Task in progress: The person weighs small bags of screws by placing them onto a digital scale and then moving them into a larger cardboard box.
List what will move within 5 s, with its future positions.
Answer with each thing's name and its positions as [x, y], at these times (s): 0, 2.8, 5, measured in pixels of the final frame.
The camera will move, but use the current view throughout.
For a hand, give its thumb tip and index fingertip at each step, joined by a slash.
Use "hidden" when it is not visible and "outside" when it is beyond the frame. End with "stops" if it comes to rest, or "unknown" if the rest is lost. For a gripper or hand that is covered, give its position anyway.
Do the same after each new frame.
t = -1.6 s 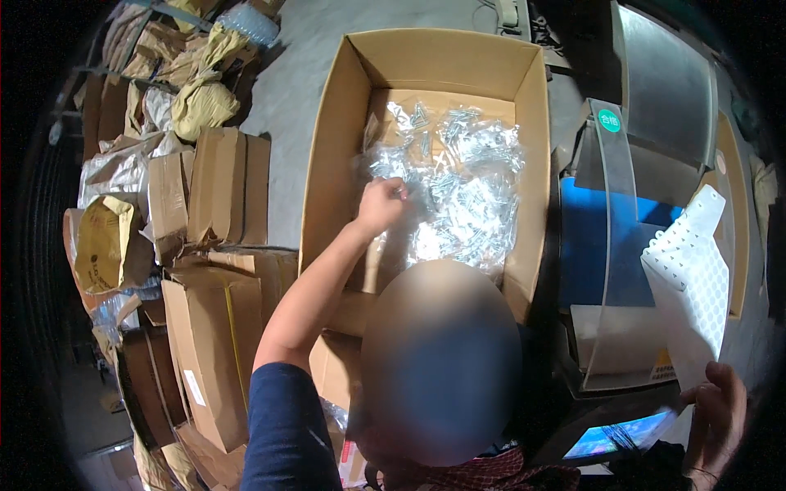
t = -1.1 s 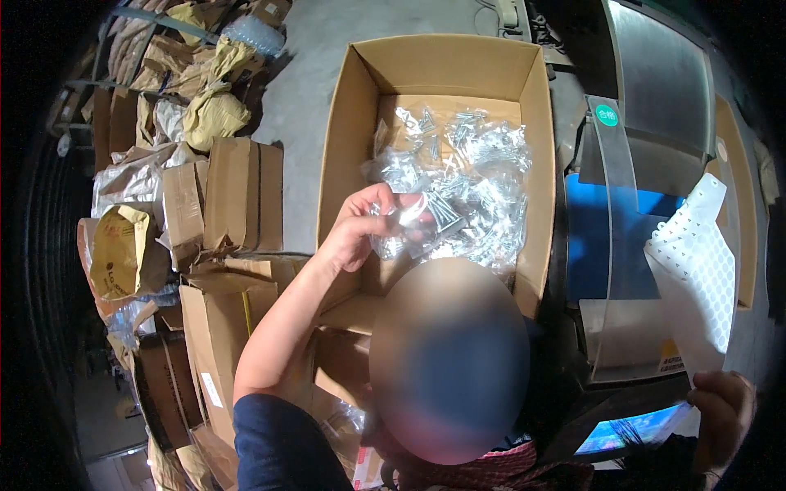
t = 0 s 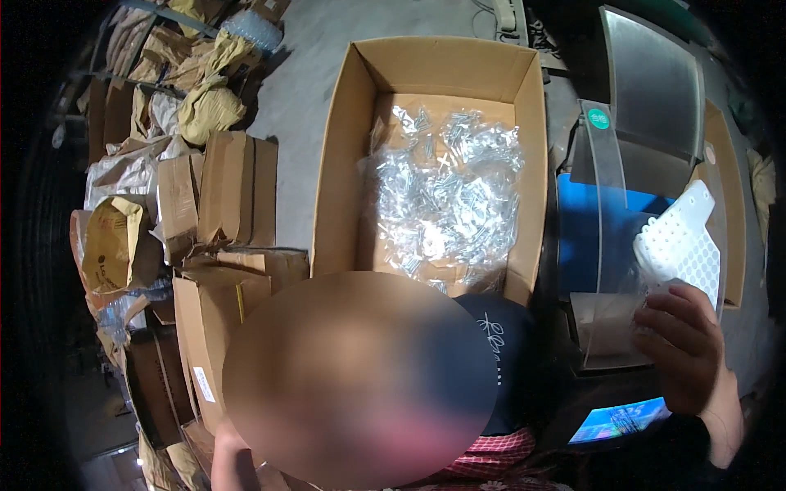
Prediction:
left hand: [339, 424]/[338, 407] [464, 207]/[421, 190] [377, 148]/[383, 153]

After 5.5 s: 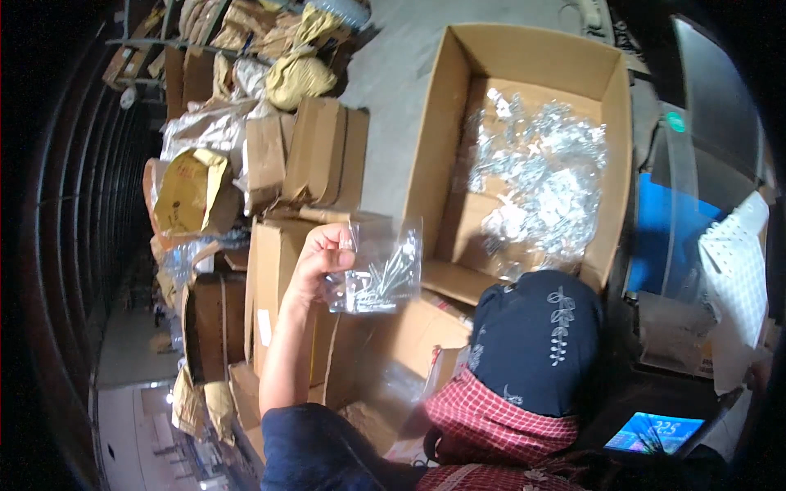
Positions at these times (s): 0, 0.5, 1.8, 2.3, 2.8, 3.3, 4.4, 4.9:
small clear bag of screws: [379, 270] [400, 387] hidden hidden hidden hidden hidden hidden
small clear bag of screws: hidden hidden [534, 209] [500, 212] [491, 237] [489, 209] hidden hidden
left hand: [352, 254]/[344, 254] [474, 222]/[476, 217] [502, 183]/[514, 186] [493, 203]/[499, 201] [493, 234]/[482, 219] [493, 200]/[501, 199] [517, 208]/[509, 206] [494, 198]/[506, 198]

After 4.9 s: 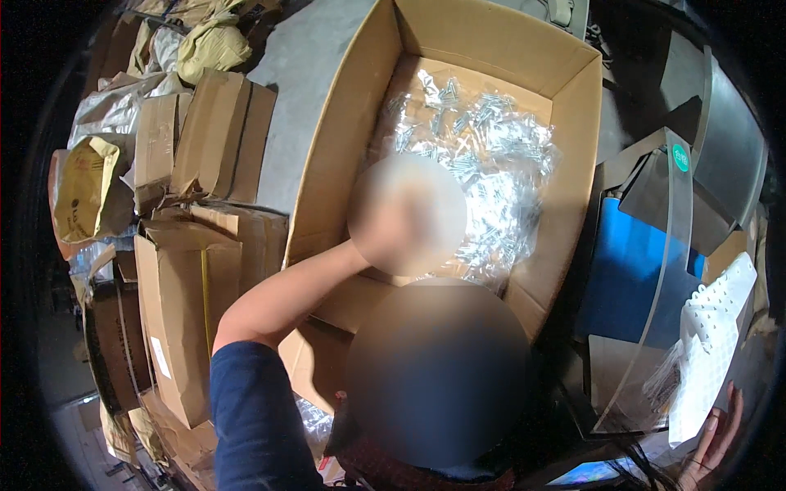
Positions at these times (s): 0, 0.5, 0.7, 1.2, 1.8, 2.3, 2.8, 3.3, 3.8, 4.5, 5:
small clear bag of screws: hidden hidden hidden hidden [286, 426] [313, 421] [313, 421] [313, 421] hidden hidden hidden
small clear bag of screws: hidden hidden hidden hidden hidden hidden [453, 229] [454, 233] [467, 240] [412, 213] [246, 430]
left hand: [414, 198]/[427, 197] [410, 199]/[412, 196] [432, 213]/[433, 192] [415, 204]/[415, 202] [261, 444]/[274, 424] [425, 269]/[440, 243] [433, 226]/[455, 203] [443, 212]/[458, 209] [460, 244]/[452, 241] [377, 205]/[369, 175] [233, 422]/[265, 409]
right hand: [723, 420]/[737, 390] [716, 422]/[734, 393] [719, 429]/[738, 399] [717, 430]/[717, 413] [740, 389]/[741, 367] [738, 414]/[742, 388] unknown

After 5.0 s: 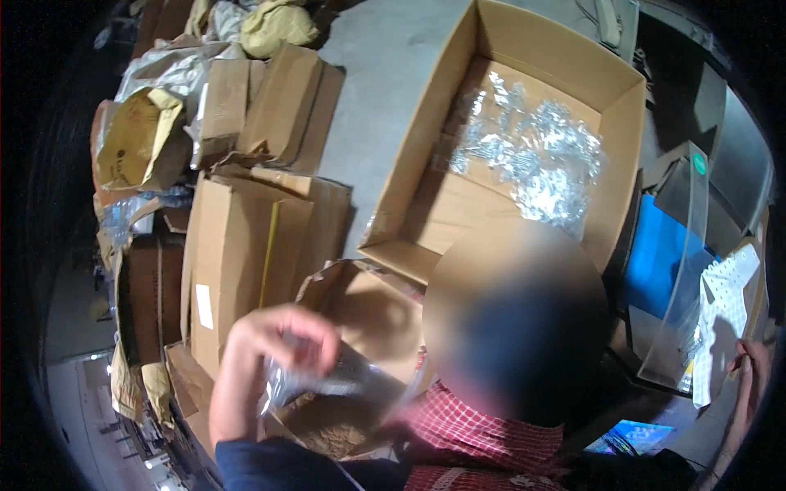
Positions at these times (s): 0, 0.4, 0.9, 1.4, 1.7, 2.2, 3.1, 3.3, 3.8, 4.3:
small clear bag of screws: [313, 376] [374, 378] hidden hidden hidden hidden hidden hidden hidden hidden
small clear bag of screws: hidden hidden hidden [556, 207] [549, 196] [372, 294] hidden hidden hidden hidden
left hand: [300, 366]/[334, 356] [478, 251]/[484, 248] [524, 180]/[525, 177] [561, 197]/[560, 187] [556, 176]/[555, 176] [373, 265]/[374, 244] [517, 220]/[551, 199] [523, 203]/[554, 189] [513, 196]/[535, 169] [514, 202]/[534, 173]

